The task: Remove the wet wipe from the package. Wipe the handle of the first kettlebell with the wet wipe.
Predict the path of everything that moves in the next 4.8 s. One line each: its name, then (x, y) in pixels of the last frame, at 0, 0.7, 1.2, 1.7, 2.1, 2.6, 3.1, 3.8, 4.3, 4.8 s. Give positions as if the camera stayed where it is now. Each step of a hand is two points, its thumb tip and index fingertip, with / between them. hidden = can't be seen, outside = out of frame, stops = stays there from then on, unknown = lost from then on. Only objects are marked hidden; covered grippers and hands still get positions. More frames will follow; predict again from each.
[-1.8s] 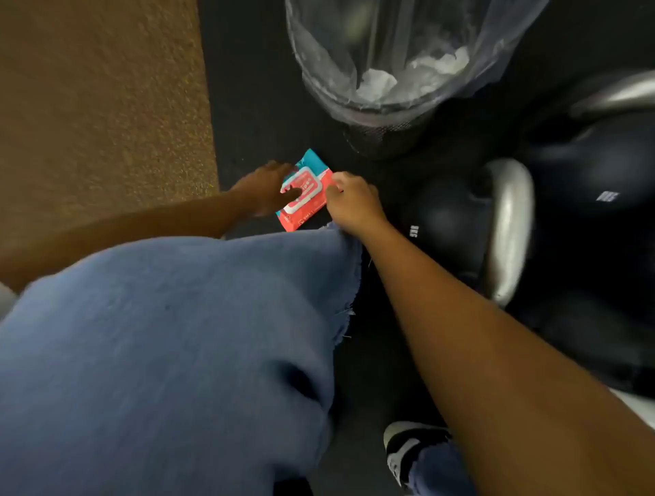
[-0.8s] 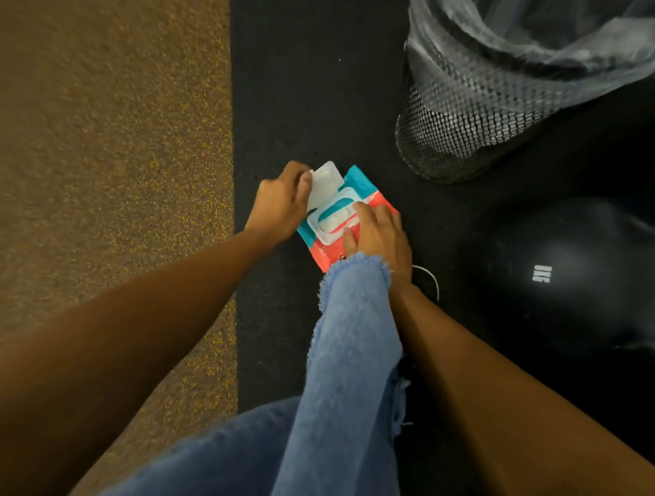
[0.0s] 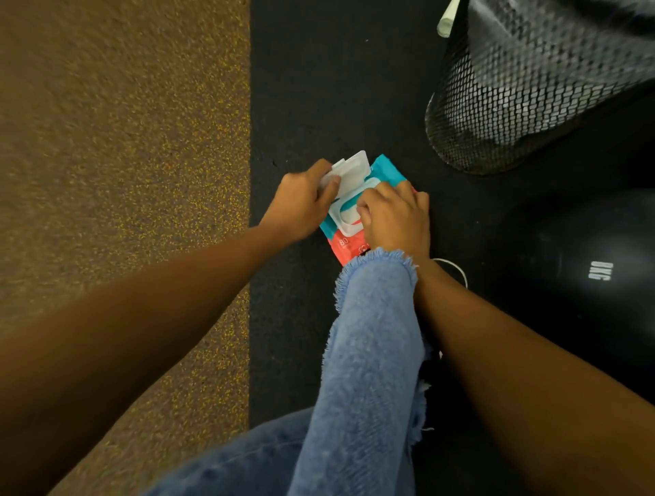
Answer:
red and teal wet wipe package: (365, 209) (377, 189) (381, 198) (422, 191) (560, 202) (560, 202) hidden hidden hidden hidden
white wet wipe: (354, 212) (390, 206) (421, 200) (447, 194) (528, 192) outside hidden hidden hidden hidden
left hand: (337, 176)/(334, 172) (337, 185)/(347, 179) (354, 249)/(375, 194) (404, 203)/(397, 176) (497, 177)/(505, 165) outside unknown
right hand: (360, 219)/(365, 193) (348, 183)/(350, 181) (428, 201)/(418, 194) (442, 193)/(448, 191) (513, 188)/(510, 172) outside unknown

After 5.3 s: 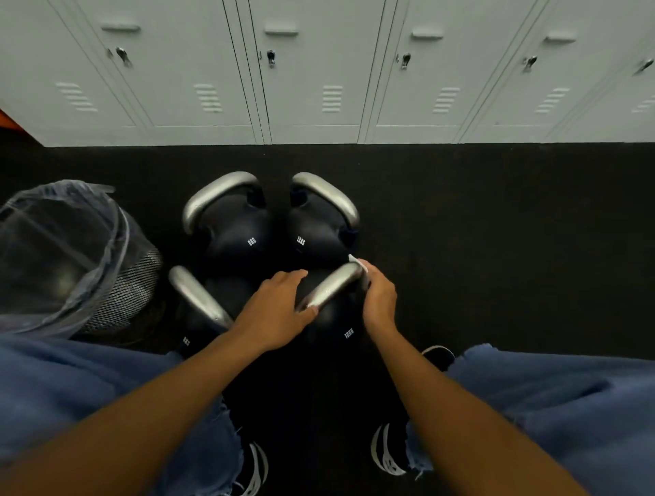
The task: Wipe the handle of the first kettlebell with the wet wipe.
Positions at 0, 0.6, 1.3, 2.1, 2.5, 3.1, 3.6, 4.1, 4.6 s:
white wet wipe: (359, 267) (359, 274) (361, 285) (363, 274) (352, 267) (359, 271) (358, 271) (361, 283) (360, 283)
left hand: (317, 307)/(302, 268) (321, 318)/(312, 278) (316, 315)/(305, 295) (318, 313)/(308, 292) (318, 312)/(308, 295) (317, 311)/(311, 286) (316, 312)/(311, 277) stops
right hand: (364, 270)/(349, 259) (369, 275)/(353, 265) (377, 264)/(346, 272) (383, 259)/(350, 267) (375, 257)/(343, 264) (380, 261)/(344, 266) (383, 262)/(345, 267) (378, 265)/(347, 266) (374, 266)/(347, 271)

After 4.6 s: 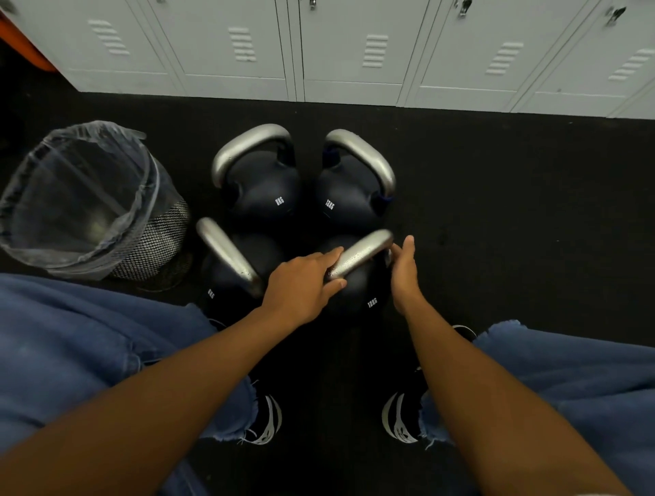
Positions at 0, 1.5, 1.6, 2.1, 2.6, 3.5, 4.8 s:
white wet wipe: (389, 254) (373, 231) (372, 229) (378, 231) (359, 238) (351, 241) (342, 251)
left hand: (343, 274)/(341, 238) (330, 278)/(333, 255) (332, 277)/(332, 258) (329, 278)/(332, 252) (324, 287)/(326, 257) (320, 296)/(321, 257) (312, 310)/(308, 269)
right hand: (406, 236)/(376, 240) (393, 228)/(370, 222) (384, 242)/(373, 227) (376, 259)/(376, 229) (360, 259)/(354, 238) (347, 263)/(347, 241) (329, 291)/(334, 253)

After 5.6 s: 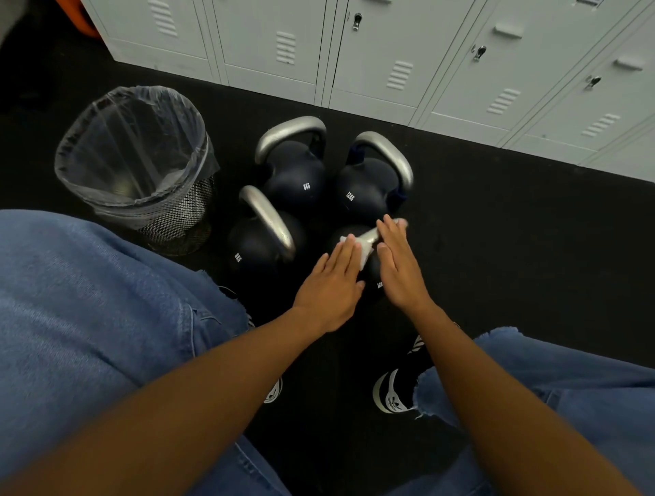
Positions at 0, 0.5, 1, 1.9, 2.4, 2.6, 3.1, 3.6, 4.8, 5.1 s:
white wet wipe: (357, 248) (348, 254) (346, 257) (343, 260) (341, 256) (334, 254) (334, 254) (332, 257) (337, 269) (337, 269)
left hand: (361, 279)/(353, 239) (358, 291)/(342, 251) (379, 288)/(345, 248) (356, 272)/(337, 253) (357, 267)/(335, 247) (332, 253)/(334, 259) (335, 256)/(329, 252) (325, 255)/(331, 255) (339, 276)/(344, 269) (347, 274)/(349, 273)
right hand: (384, 245)/(382, 222) (384, 239)/(381, 219) (380, 240)/(380, 219) (374, 230)/(378, 216) (375, 230)/(378, 216) (375, 230)/(378, 215) (374, 231)/(378, 215) (376, 231)/(378, 215) (368, 285)/(358, 277) (353, 286)/(347, 269)

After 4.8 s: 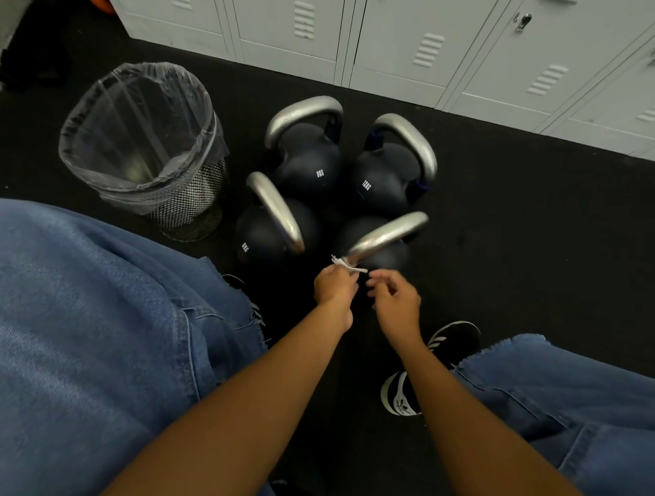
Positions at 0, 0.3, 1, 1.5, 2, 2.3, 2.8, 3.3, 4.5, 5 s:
white wet wipe: (348, 265) (348, 265) (354, 271) (359, 267) (360, 264) (358, 260) (360, 263) (364, 262) (367, 254) (370, 229)
left hand: (350, 272)/(356, 265) (358, 270)/(361, 269) (323, 262)/(328, 254) (342, 257)/(346, 252) (332, 238)/(346, 244) (335, 241)/(349, 245) (334, 238)/(347, 247) (349, 223)/(356, 244) (359, 240)/(351, 245) (369, 239)/(353, 237)
right hand: (380, 283)/(370, 275) (363, 284)/(359, 265) (370, 263)/(348, 258) (379, 257)/(351, 252) (383, 255)/(350, 253) (374, 252)/(347, 252) (383, 254)/(353, 247) (392, 254)/(359, 246) (405, 256)/(370, 243) (431, 247)/(413, 247)

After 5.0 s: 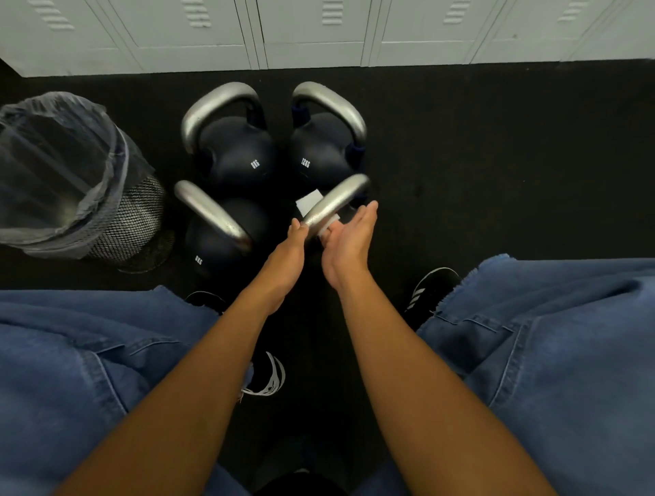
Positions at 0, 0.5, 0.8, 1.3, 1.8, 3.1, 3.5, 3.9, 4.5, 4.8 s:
white wet wipe: (312, 206) (329, 200) (341, 212) (345, 208) (358, 199) (368, 194) (369, 186) (367, 193) (362, 200) (363, 198)
left hand: (306, 217)/(300, 219) (303, 217)/(300, 223) (300, 221)/(300, 224) (310, 220)/(306, 211) (326, 221)/(336, 187) (326, 220)/(335, 187) (319, 217)/(320, 194) (316, 217)/(317, 194) (313, 223)/(316, 197) (313, 221)/(316, 196)
right hand: (374, 206)/(361, 212) (391, 203)/(376, 210) (396, 216)/(378, 226) (396, 211)/(378, 220) (408, 207)/(374, 219) (398, 190)/(377, 207) (380, 182)/(373, 184) (382, 190)/(374, 192) (387, 190)/(374, 194) (382, 188)/(370, 189)

